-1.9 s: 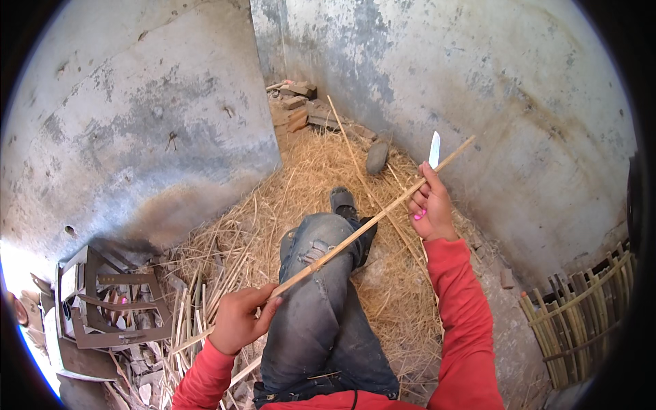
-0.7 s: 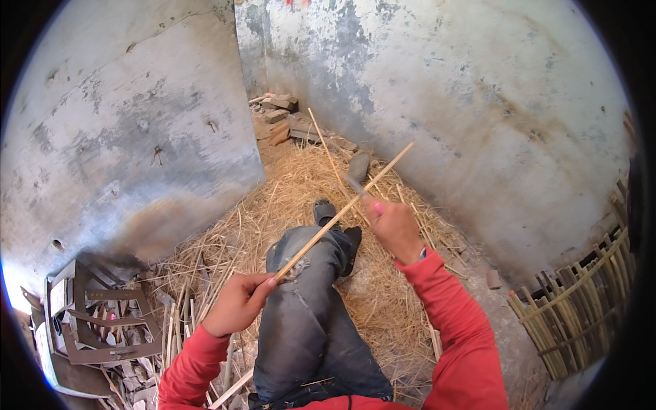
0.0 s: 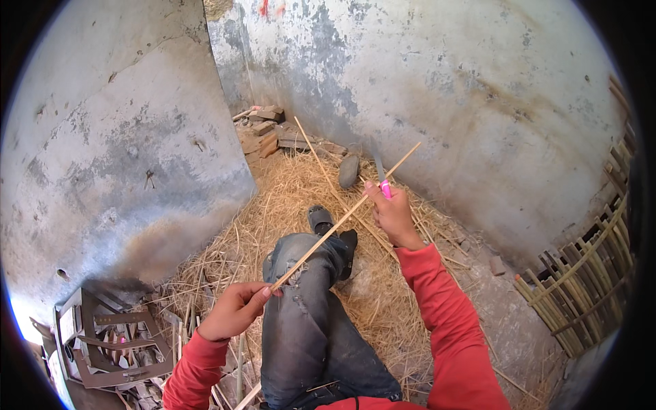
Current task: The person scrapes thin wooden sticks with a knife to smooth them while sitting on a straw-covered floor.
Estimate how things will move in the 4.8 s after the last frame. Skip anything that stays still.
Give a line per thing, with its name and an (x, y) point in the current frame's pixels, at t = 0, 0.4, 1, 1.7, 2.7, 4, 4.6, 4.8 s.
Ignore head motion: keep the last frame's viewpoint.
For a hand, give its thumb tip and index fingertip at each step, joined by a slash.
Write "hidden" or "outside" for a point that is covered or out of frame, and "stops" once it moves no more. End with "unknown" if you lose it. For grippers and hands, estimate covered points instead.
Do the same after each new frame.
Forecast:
thin wooden stick: (322, 240) (311, 256) (312, 252) (312, 248) (316, 249) (305, 252) (301, 247) (301, 244)
knife with pink handle: (384, 186) (402, 180) (356, 201) (332, 225) (358, 210) (353, 189) (368, 178) (403, 158)
left hand: (269, 293)/(279, 298) (245, 320)/(244, 311) (261, 314)/(258, 304) (263, 315)/(259, 308) (262, 315)/(263, 308) (252, 323)/(256, 326) (224, 331)/(227, 333) (208, 338)/(214, 341)
right hand: (369, 182)/(367, 196) (398, 173)/(394, 194) (362, 204)/(370, 220) (343, 219)/(348, 238) (363, 211)/(367, 235) (362, 195)/(363, 213) (372, 180)/(374, 193) (391, 159)/(393, 173)

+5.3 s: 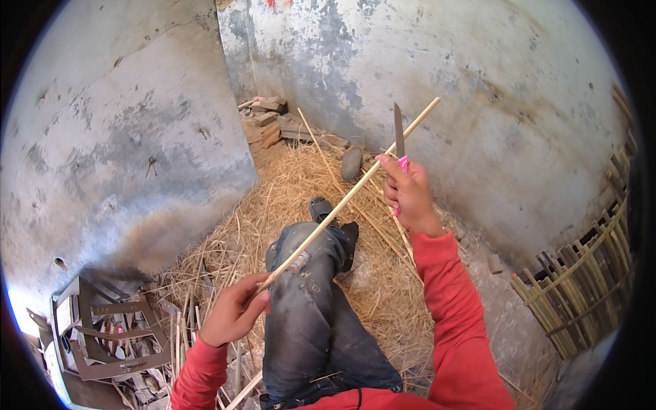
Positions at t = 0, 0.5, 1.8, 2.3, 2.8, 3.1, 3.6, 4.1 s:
thin wooden stick: (320, 229) (327, 226) (309, 236) (305, 256) (315, 238) (320, 234) (310, 233) (311, 222)
knife with pink handle: (402, 156) (327, 246) (334, 226) (371, 195) (406, 165) (409, 160) (346, 208) (323, 229)
left hand: (266, 293)/(272, 284) (282, 281)/(289, 277) (248, 316)/(250, 310) (231, 336)/(233, 328) (256, 315)/(256, 300) (271, 296)/(274, 281) (270, 293)/(273, 280) (270, 289)/(269, 279)
right hand: (387, 156)/(381, 167) (325, 252)/(346, 253) (341, 218)/(346, 215) (408, 163)/(406, 180) (390, 162)/(380, 166) (391, 161)/(381, 165) (350, 205)/(355, 223) (317, 235)/(339, 235)

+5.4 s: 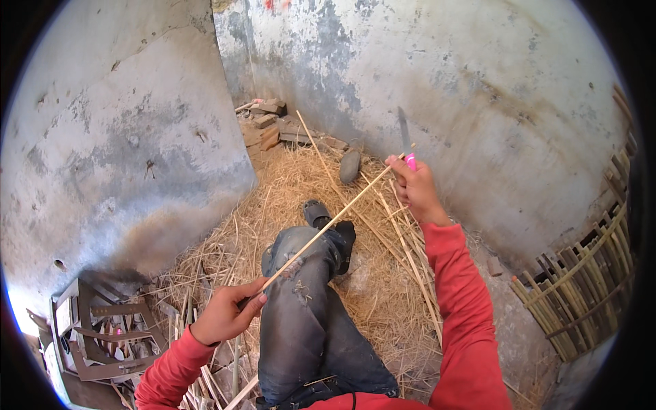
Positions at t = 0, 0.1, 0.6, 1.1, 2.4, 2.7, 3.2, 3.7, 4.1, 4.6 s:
thin wooden stick: (317, 237) (324, 233) (327, 241) (319, 237) (318, 246) (314, 253) (304, 260) (307, 238) (308, 241) (297, 253)
knife with pink handle: (409, 155) (423, 150) (406, 172) (375, 183) (364, 201) (366, 204) (367, 202) (362, 199) (366, 203) (401, 183)
left hand: (263, 299)/(266, 283) (260, 300)/(266, 285) (252, 306)/(257, 292) (266, 297)/(269, 284) (278, 289)/(284, 274) (279, 291)/(284, 274) (258, 309)/(257, 276) (52, 297)/(45, 288) (252, 290)/(253, 258) (240, 301)/(247, 284)
right hand: (391, 158)/(390, 167) (408, 152)/(401, 160) (409, 174)/(407, 189) (374, 197)/(371, 208) (347, 204)/(346, 215) (349, 207)/(349, 216) (352, 205)/(355, 219) (345, 200)/(349, 220) (351, 202)/(356, 226) (399, 185)/(402, 206)

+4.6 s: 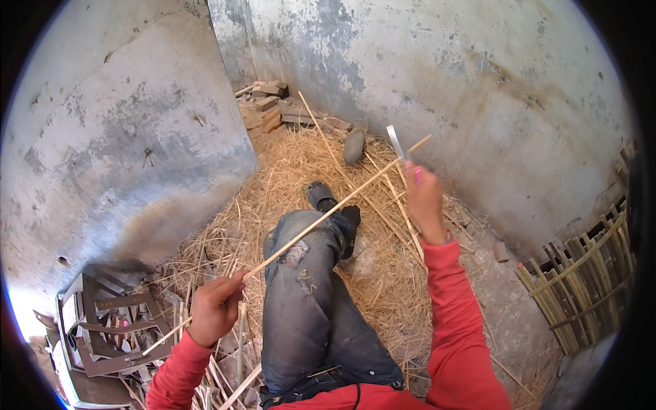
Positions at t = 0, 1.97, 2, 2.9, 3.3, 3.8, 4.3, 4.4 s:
thin wooden stick: (297, 238) (298, 235) (298, 236) (309, 226) (314, 225) (307, 219) (300, 235) (292, 238)
knife with pink handle: (406, 163) (332, 225) (333, 222) (313, 243) (333, 220) (364, 194) (396, 164) (373, 182)
left hand: (239, 290)/(246, 272) (261, 274)/(264, 261) (260, 274)/(263, 261) (282, 260)/(282, 252) (289, 259)/(289, 240) (254, 277)/(255, 260) (242, 282)/(244, 268) (241, 282)/(243, 269)
right hand: (404, 165)/(407, 187) (344, 213)/(354, 232) (345, 212)/(356, 232) (322, 240)/(337, 259) (310, 230)/(321, 242) (365, 199)/(367, 217) (401, 165)/(399, 184) (378, 182)/(379, 200)

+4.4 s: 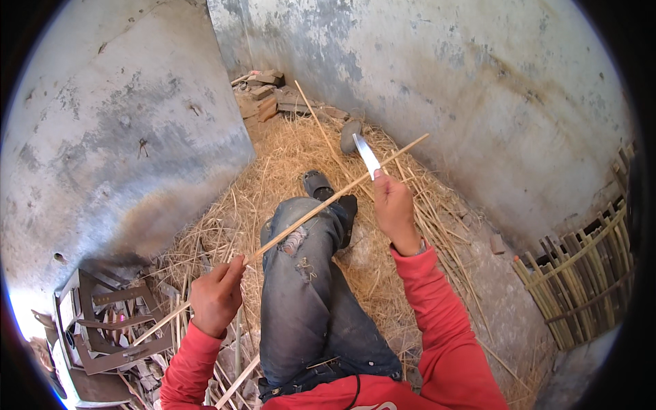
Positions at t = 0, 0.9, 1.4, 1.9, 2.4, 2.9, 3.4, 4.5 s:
thin wooden stick: (293, 227) (295, 222) (292, 224) (298, 217) (311, 215) (301, 215) (318, 218) (311, 220)
knife with pink handle: (375, 170) (395, 156) (373, 176) (313, 208) (347, 200) (394, 183) (360, 198) (360, 182)
left hand: (240, 272)/(243, 258) (230, 273)/(238, 258) (232, 268)/(241, 252) (279, 237)/(287, 223) (282, 244)/(287, 225) (273, 243)/(282, 223) (291, 249)/(303, 215) (279, 248)/(279, 237)
right hand: (381, 171)/(381, 189) (395, 159)/(396, 178) (373, 175)/(372, 193) (320, 209)/(330, 228) (325, 209)/(330, 215) (362, 197)/(367, 200) (332, 208)/(338, 219) (370, 184)/(369, 202)

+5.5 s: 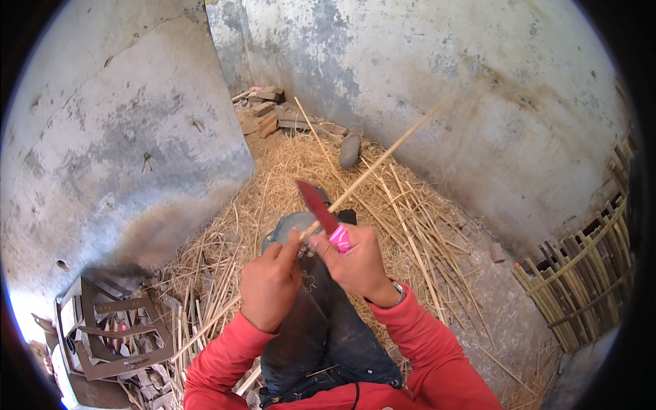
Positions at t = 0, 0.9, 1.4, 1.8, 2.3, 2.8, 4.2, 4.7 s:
thin wooden stick: (311, 229) (309, 220) (313, 203) (325, 211) (338, 221) (321, 224) (359, 257) (337, 233)
knife with pink handle: (333, 228) (402, 139) (361, 189) (441, 138) (404, 153) (339, 231) hidden (352, 252)
left hand: (292, 253)/(294, 236) (253, 267)/(253, 257) (272, 252)/(273, 239) (251, 281)/(258, 267) (309, 269)/(324, 247) (309, 257)/(319, 231) (335, 325)/(339, 298) (320, 292)/(331, 268)
right hand: (312, 241)/(317, 248) (409, 143)/(408, 163) (347, 193)/(345, 208) (414, 133)/(402, 144) (380, 154)/(370, 166) (336, 239)/(355, 240) (433, 126)/(435, 162) (343, 252)/(364, 260)

